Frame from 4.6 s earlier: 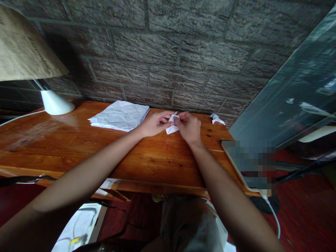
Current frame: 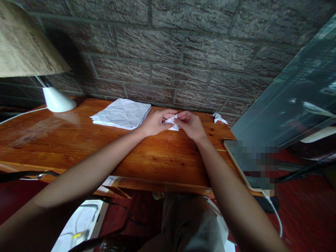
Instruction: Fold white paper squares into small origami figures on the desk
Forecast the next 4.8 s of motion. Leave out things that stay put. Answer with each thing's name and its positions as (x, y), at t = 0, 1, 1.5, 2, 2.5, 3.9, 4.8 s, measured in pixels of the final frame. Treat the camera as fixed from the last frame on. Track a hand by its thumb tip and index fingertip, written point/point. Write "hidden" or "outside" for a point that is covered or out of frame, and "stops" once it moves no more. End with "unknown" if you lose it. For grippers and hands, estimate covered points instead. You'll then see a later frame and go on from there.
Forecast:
left hand: (174, 127)/(179, 114) (177, 125)/(179, 119) (175, 123)/(178, 117) (175, 124)/(176, 118) (176, 122)/(178, 117) (177, 121)/(179, 118) (177, 119)/(178, 118)
right hand: (172, 120)/(176, 117) (174, 117)/(177, 116) (174, 117)/(177, 116) (174, 118)/(176, 117) (173, 117)/(175, 116) (175, 113)/(177, 119) (174, 116)/(177, 111)

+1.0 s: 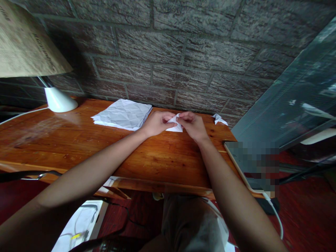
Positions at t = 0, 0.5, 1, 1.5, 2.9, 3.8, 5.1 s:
left hand: (178, 126)/(179, 120) (176, 124)/(179, 118) (176, 125)/(177, 119) (177, 123)/(178, 118) (178, 122)/(179, 119) (178, 120)/(179, 119) (176, 114)/(176, 113)

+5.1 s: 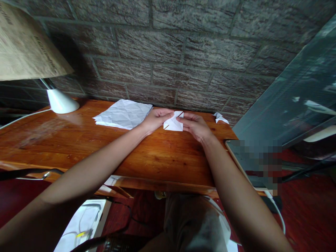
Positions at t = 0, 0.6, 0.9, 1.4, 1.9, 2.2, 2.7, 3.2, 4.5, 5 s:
left hand: (177, 114)/(177, 113) (177, 115)/(178, 114) (178, 118)/(179, 114) (177, 123)/(180, 114) (176, 122)/(180, 113) (175, 122)/(180, 113) (177, 120)/(181, 115) (176, 117)/(176, 113) (176, 122)/(175, 119) (174, 110)/(172, 119)

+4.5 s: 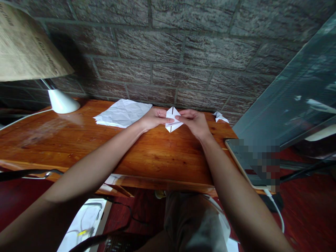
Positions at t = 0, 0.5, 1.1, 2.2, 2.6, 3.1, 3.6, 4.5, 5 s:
white origami paper with split triangular flaps: (173, 120) (173, 119) (172, 111) (175, 114) (176, 114) (176, 115) (177, 113) (179, 111) (180, 109)
left hand: (176, 121)/(175, 118) (174, 109)/(172, 118) (173, 110)/(169, 113) (175, 111)/(172, 111) (174, 113)/(172, 108) (172, 119)/(171, 116) (172, 119)/(172, 120) (172, 116)/(174, 116) (173, 115)/(174, 115)
right hand: (175, 117)/(177, 114) (174, 119)/(174, 116) (169, 122)/(170, 117) (169, 120)/(172, 122) (172, 116)/(174, 120) (173, 118)/(175, 120) (174, 118)/(175, 118) (173, 116)/(174, 118) (173, 114)/(177, 115)

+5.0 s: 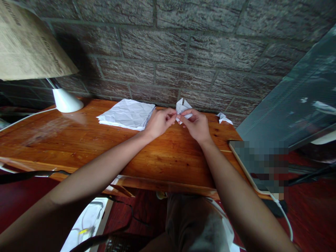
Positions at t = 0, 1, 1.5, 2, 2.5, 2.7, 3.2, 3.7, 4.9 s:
right hand: (177, 115)/(181, 116) (179, 113)/(188, 101) (180, 113)/(190, 97) (181, 112)/(189, 99) (180, 113)/(187, 102) (180, 113)/(187, 103) (181, 113)/(186, 104) stops

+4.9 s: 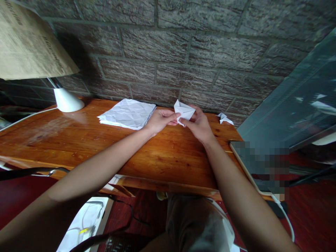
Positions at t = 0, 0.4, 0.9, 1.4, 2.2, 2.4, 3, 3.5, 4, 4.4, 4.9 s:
white origami paper with split triangular flaps: (183, 112) (183, 112) (183, 112) (183, 112) (185, 109) (185, 108) (181, 110) (180, 112) (177, 113) (173, 115) (175, 117)
left hand: (183, 113)/(179, 118) (183, 112)/(178, 118) (180, 117)/(181, 118) (179, 118)/(180, 120) (182, 116)/(178, 118) (181, 114)/(176, 117) (181, 111)/(176, 121) (182, 114)/(178, 121) (180, 109)/(172, 121) (178, 108)/(174, 118) (181, 113)/(180, 116)
right hand: (178, 119)/(186, 106) (178, 120)/(186, 105) (181, 117)/(186, 106) (179, 118)/(185, 106) (180, 114)/(183, 109) (182, 113)/(182, 110) (181, 113)/(180, 115) (186, 110)/(180, 116) stops

